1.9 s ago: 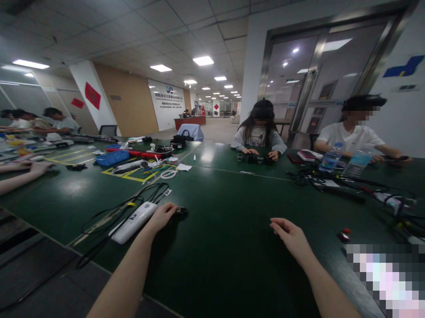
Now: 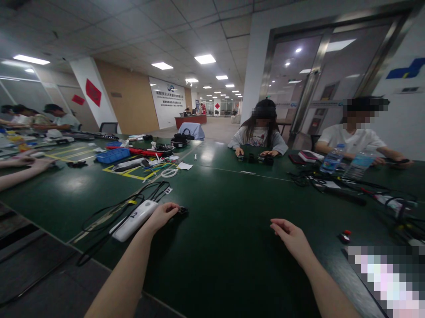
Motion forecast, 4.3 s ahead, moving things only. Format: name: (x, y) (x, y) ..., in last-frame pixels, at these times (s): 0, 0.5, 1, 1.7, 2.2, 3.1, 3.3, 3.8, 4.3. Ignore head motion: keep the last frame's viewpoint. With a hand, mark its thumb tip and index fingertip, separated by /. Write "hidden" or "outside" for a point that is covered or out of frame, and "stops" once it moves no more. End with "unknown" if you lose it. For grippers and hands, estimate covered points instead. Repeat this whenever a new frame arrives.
small black plastic part: (183, 211) (184, 211) (184, 211) (193, 210) (264, 226) (267, 231) (267, 231) (268, 231) (265, 227)
left hand: (180, 209)/(180, 209) (180, 210)/(181, 210) (181, 211)/(181, 211) (188, 213)/(192, 201) (255, 229)/(261, 215) (257, 228)/(263, 219) stops
right hand: (274, 226)/(271, 222) (274, 226)/(271, 222) (274, 226)/(271, 222) (275, 227)/(271, 222) (276, 230)/(270, 218) (267, 237)/(262, 229) (267, 237)/(263, 229) (267, 237)/(263, 230) (283, 219)/(281, 214)

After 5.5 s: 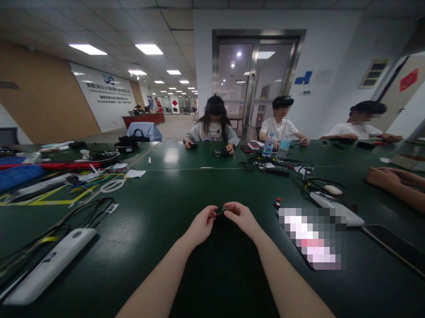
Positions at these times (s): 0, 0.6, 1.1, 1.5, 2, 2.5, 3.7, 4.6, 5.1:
small black plastic part: (220, 214) (221, 214) (222, 216) (181, 215) (135, 222) stops
left hand: (212, 220)/(218, 209) (219, 218)/(222, 213) (216, 217)/(219, 217) (176, 215)/(179, 215) (128, 222)/(130, 222) (129, 223)/(130, 224) stops

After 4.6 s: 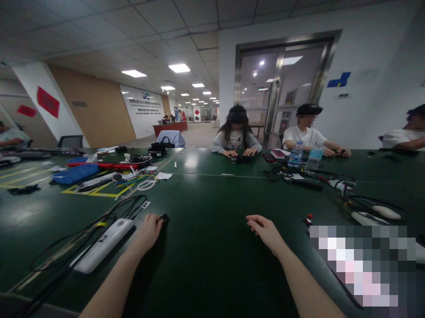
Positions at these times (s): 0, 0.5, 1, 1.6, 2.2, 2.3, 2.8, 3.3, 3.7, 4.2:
left hand: (162, 220)/(161, 223) (161, 220)/(161, 222) (162, 221)/(162, 221) (153, 221)/(153, 220) stops

